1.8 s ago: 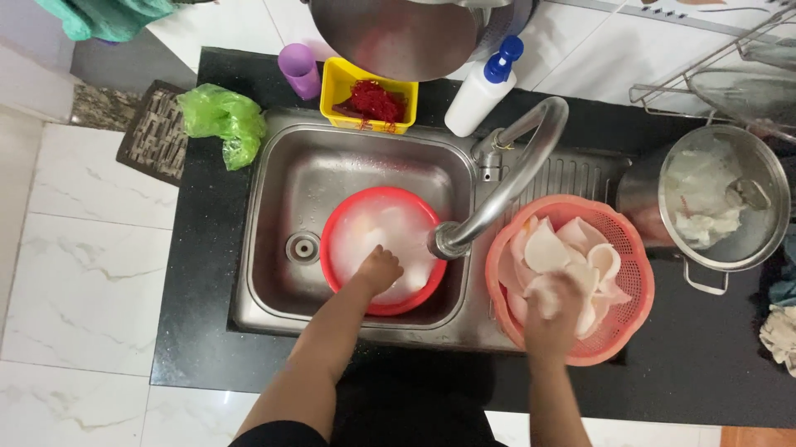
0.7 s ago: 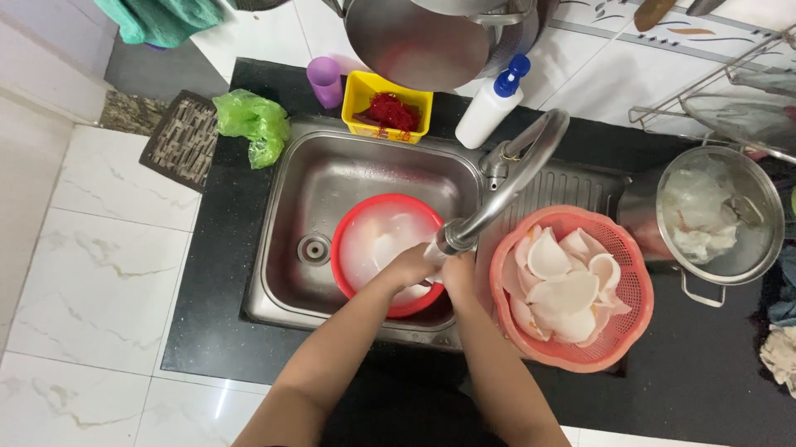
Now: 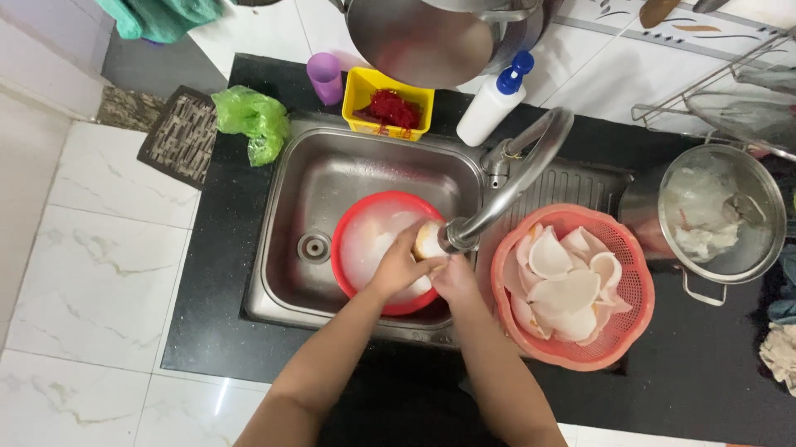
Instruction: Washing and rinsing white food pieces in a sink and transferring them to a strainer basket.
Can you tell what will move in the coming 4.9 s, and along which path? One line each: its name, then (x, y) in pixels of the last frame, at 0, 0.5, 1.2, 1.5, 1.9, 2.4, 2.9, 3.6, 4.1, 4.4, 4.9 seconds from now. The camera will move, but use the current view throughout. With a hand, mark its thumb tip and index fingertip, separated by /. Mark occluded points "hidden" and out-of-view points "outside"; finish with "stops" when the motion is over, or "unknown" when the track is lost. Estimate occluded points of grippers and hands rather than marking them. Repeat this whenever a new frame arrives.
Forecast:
curved white coconut piece with a tan spot: (429, 242) (429, 244) (427, 250) (419, 274) (424, 271) (454, 244) (583, 305) (535, 300) stops
ragged white coconut piece with brown marks: hidden hidden hidden hidden hidden hidden hidden (422, 248) (433, 248) (434, 264) (427, 245)
left hand: (446, 263)/(426, 218) (419, 220)/(425, 232) (424, 239)/(426, 236) (425, 254)/(424, 249) (427, 248)/(418, 249) (406, 231)/(398, 222) (386, 256)/(390, 243) (422, 240)/(423, 240) (431, 238)/(426, 230) (432, 242)/(436, 242) (435, 260)/(428, 231)
right hand: (440, 242)/(430, 243) (422, 253)/(428, 237) (427, 234)/(440, 232) (415, 233)/(430, 226) (420, 236)/(432, 228) (424, 243)/(447, 232) (594, 311)/(611, 302) (426, 232)/(416, 233) (442, 238)/(437, 229) (433, 264)/(441, 245) (435, 225)/(434, 232)

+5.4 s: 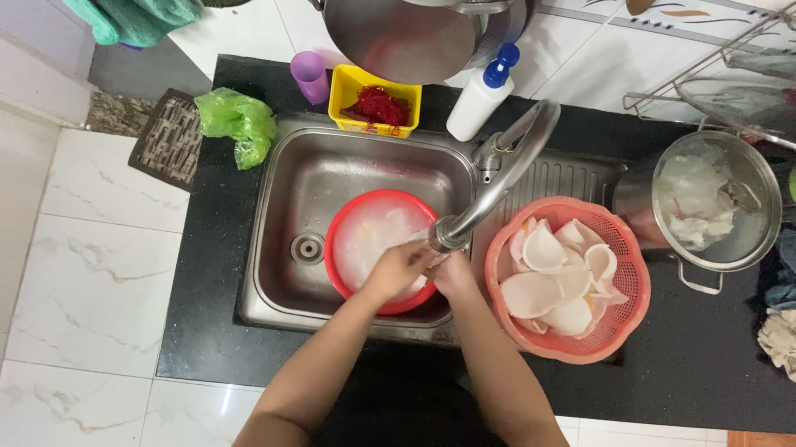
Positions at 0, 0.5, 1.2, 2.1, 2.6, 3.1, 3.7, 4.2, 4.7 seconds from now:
ragged white coconut piece with brown marks: (425, 252) (424, 252) (421, 245) (423, 253) (558, 268) (612, 281) (613, 299) stops
cupped white coconut piece with tan patches: hidden hidden hidden hidden hidden hidden (419, 243) (425, 244) (428, 258)
left hand: (435, 258)/(436, 246) (421, 253)/(420, 221) (411, 230)/(418, 223) (427, 251)/(426, 239) (425, 278)/(416, 261) (412, 262)/(410, 262) (416, 234)/(409, 235) (432, 247)/(429, 233) (422, 259)/(419, 244)
right hand: (434, 230)/(424, 232) (418, 245)/(418, 245) (433, 229)/(444, 224) (431, 254)/(433, 240) (565, 283)/(579, 253) (595, 287)/(629, 269) (415, 241)/(423, 231) (435, 258)/(440, 262) (438, 259)/(444, 265)

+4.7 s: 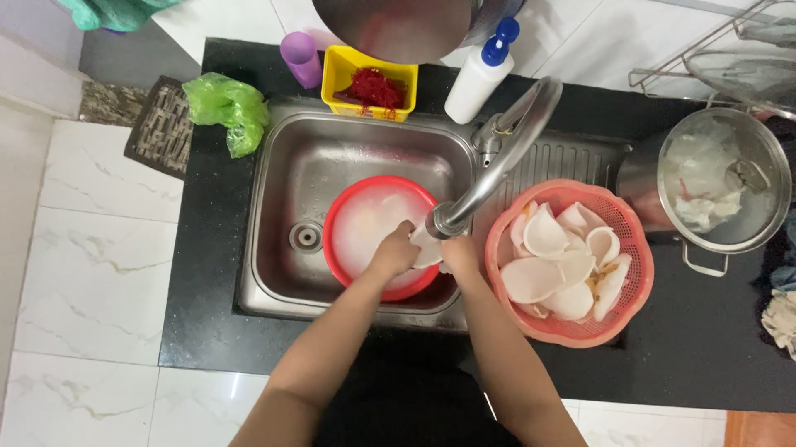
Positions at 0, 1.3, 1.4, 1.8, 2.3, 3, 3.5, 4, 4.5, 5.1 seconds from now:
cupped white coconut piece with tan patches: (424, 246) (409, 228) (409, 230) (431, 238) (416, 232) (545, 257) (576, 276) stops
left hand: (418, 247)/(415, 231) (396, 230)/(399, 214) (396, 230)/(399, 214) (430, 239)/(434, 241) (397, 211)/(406, 225) (422, 227)/(423, 213) (396, 217)/(401, 197) (409, 221)/(414, 216) (433, 242)/(430, 224) (422, 226)/(430, 208)
right hand: (435, 246)/(441, 252) (417, 221)/(443, 208) (422, 216)/(445, 205) (443, 218)/(433, 219) (409, 224)/(425, 212) (569, 249)/(570, 230) (582, 283)/(630, 277) (412, 247)/(433, 217) (439, 233)/(438, 236) (418, 263)/(422, 255)

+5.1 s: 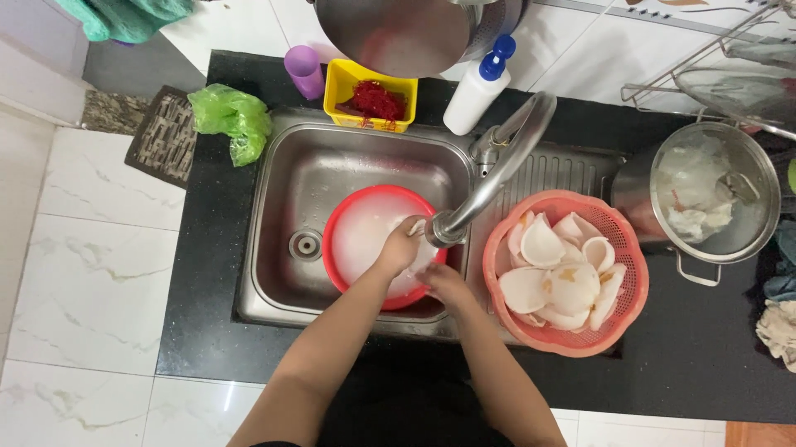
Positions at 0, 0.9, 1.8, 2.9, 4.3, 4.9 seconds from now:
rounded white coconut piece with a dark speck: (420, 242) (411, 249) (414, 235) (581, 273) stops
bowl-shaped white coconut piece with an orange-brown back: hidden hidden hidden hidden (423, 253) (412, 234)
left hand: (420, 235)/(428, 218) (409, 221)/(410, 223) (423, 229)/(417, 235) (370, 247)/(383, 220) (416, 236)/(422, 230) (433, 246)/(436, 247)
right hand: (416, 272)/(420, 264) (411, 245)/(415, 243) (425, 233)/(429, 223) (438, 310)/(433, 300) (422, 229)/(416, 229) (437, 231)/(425, 229)

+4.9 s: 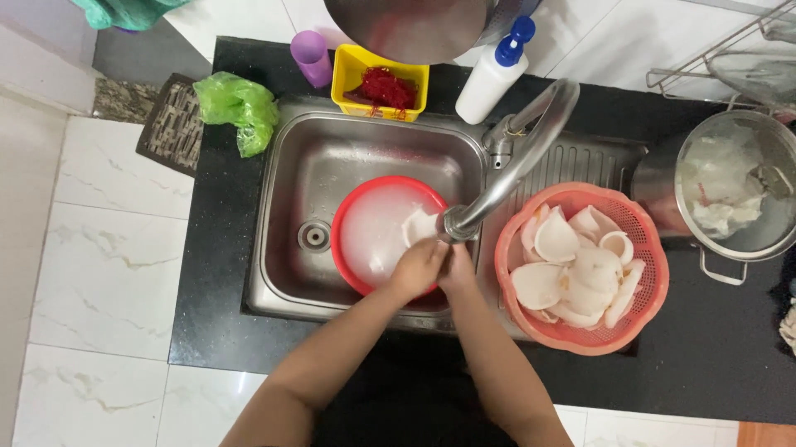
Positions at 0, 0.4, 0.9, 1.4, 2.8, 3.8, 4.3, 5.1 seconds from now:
bowl-shaped white coconut piece with an orange-brown back: (422, 228) (432, 238) (426, 233) (425, 226) (431, 237) (440, 270) (586, 232) (588, 216)
left hand: (443, 241)/(446, 242) (426, 234)/(420, 221) (410, 216)/(405, 219) (406, 218)/(403, 219) (418, 218)/(421, 225) (422, 240)/(420, 242) (364, 248)/(362, 231) (397, 266)/(399, 257)
right hand: (447, 225)/(435, 223) (450, 231)/(438, 216) (439, 222)/(427, 218) (435, 216)/(428, 210) (433, 248)/(441, 225) (450, 268)/(446, 250) (595, 247)/(607, 231) (445, 286)/(442, 273)

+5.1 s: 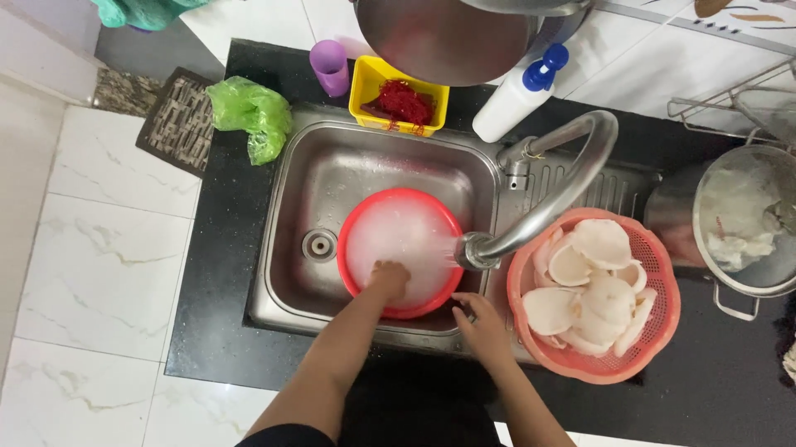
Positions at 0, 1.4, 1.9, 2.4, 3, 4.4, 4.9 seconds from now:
small oval white coconut piece: hidden (447, 263) (442, 264) (443, 245) (446, 252) (599, 298) (567, 273)
left hand: (403, 282)/(405, 272) (450, 257)/(451, 247) (443, 250)/(436, 233) (443, 248)/(443, 242) (443, 272)/(443, 242) (406, 267)/(425, 250) (418, 252)/(411, 235)
right hand: (456, 309)/(453, 295) (450, 244)/(449, 246) (442, 245)/(439, 239) (447, 244)/(444, 237) (452, 249)/(446, 242) (617, 299)/(634, 290) (531, 327)/(545, 303)

